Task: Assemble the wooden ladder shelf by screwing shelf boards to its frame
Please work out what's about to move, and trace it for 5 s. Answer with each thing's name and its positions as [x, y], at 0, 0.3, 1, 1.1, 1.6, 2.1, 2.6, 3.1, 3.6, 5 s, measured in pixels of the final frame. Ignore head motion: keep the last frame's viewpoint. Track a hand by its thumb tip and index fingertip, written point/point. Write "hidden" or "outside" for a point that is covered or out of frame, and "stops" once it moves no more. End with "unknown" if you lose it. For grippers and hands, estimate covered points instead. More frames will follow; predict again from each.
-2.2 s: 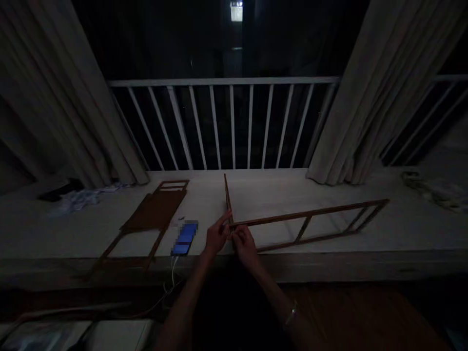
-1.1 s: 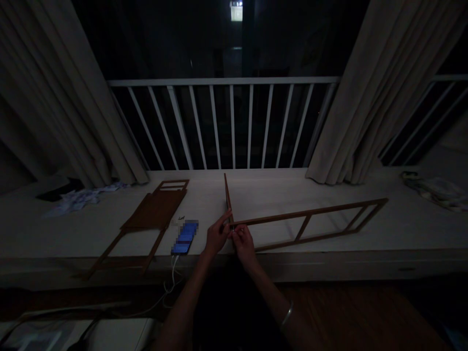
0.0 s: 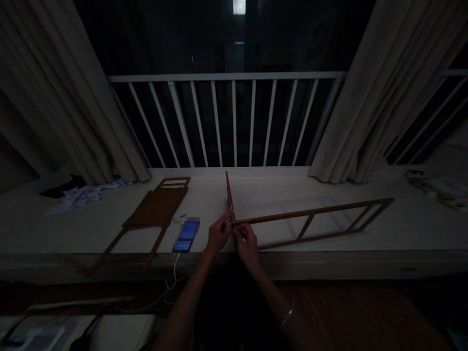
small metal hex key: hidden hidden [242, 240] [241, 239] [240, 232] [236, 230] hidden hidden hidden hidden
left hand: [230, 223]/[234, 211] [230, 223]/[233, 211] [231, 223]/[234, 212] [232, 223]/[234, 211] [231, 222]/[234, 211] [231, 223]/[233, 211] [230, 223]/[234, 211] [230, 224]/[234, 212] [232, 227]/[230, 213] [233, 221]/[230, 229]

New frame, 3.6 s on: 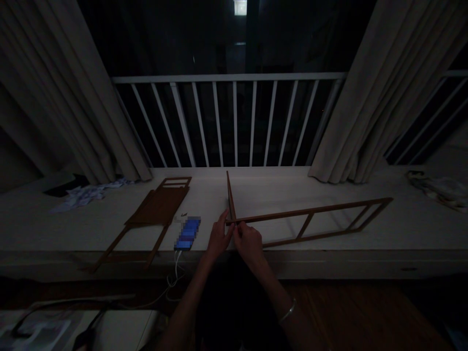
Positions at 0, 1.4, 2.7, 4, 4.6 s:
left hand: [233, 225]/[231, 212] [234, 219]/[231, 227] [232, 220]/[231, 227] [231, 218]/[233, 231] [231, 218]/[233, 231]

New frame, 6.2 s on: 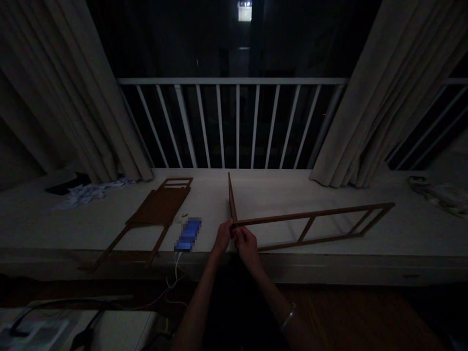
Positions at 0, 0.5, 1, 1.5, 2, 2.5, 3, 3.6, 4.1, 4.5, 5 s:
wooden ladder frame with attached shelf: [306, 228] [305, 228] [305, 228] [305, 228] [306, 228] [305, 227] [305, 227] [296, 225] [283, 226] stops
left hand: [232, 219]/[233, 232] [232, 219]/[233, 231] [232, 219]/[235, 231] [233, 220]/[234, 231] [233, 220]/[234, 231] [234, 219]/[234, 232] [233, 220]/[234, 234] [224, 212]/[225, 223] [208, 208]/[208, 218] stops
right hand: [240, 230]/[234, 237] [239, 230]/[235, 236] [240, 230]/[234, 235] [239, 230]/[235, 236] [238, 228]/[234, 234] [246, 241]/[241, 248] [245, 277]/[243, 288] [249, 279]/[246, 292] [248, 283]/[246, 293] stops

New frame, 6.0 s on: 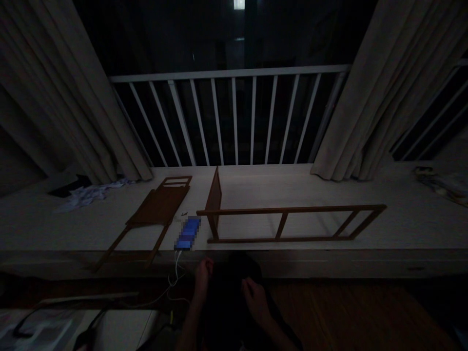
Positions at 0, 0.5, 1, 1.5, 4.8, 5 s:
wooden shelf board: [159, 206] [159, 206] [159, 206] [159, 206] hidden [143, 173]
left hand: [207, 257]/[211, 264] [222, 282]/[225, 282] [234, 253]/[239, 238] [238, 252]/[238, 237] unknown
right hand: [244, 282]/[243, 291] [246, 280]/[244, 289] [251, 235]/[248, 236] [248, 231]/[247, 232] [244, 225]/[244, 227] [246, 226]/[245, 229]

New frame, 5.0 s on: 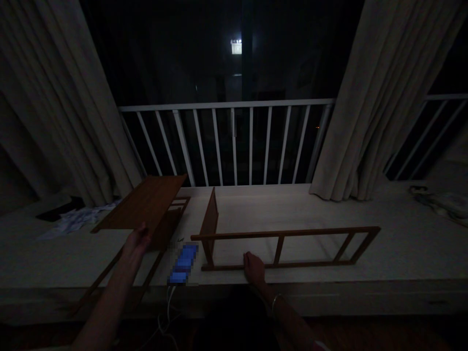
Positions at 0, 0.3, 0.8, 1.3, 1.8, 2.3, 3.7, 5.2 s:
wooden shelf board: [143, 203] [151, 206] [221, 278] [242, 269] [243, 253] [249, 261] [249, 187] [282, 291]
left hand: [149, 223]/[150, 220] [161, 251]/[158, 247] [239, 341]/[239, 319] [267, 327]/[252, 307] [265, 313]/[258, 296] [206, 276]/[213, 271] [230, 263]/[227, 251] [220, 280]/[218, 258]
right hand: [248, 256]/[247, 260] [254, 256]/[252, 262] [273, 298]/[265, 302] [279, 291]/[269, 289] [278, 274]/[272, 276] [285, 277]/[277, 277] [225, 271]/[236, 246] unknown

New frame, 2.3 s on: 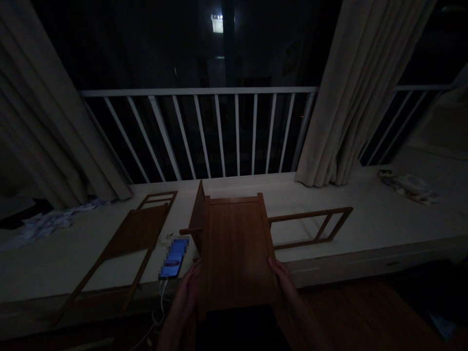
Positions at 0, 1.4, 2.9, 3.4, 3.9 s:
wooden shelf board: [236, 250] [229, 173] [262, 262] [250, 296] [243, 319]
left hand: [196, 268]/[202, 262] [215, 255]/[212, 244] [208, 272]/[206, 251] [219, 278]/[220, 273] [214, 311]/[213, 305]
right hand: [271, 260]/[264, 260] [209, 264]/[221, 238] unknown

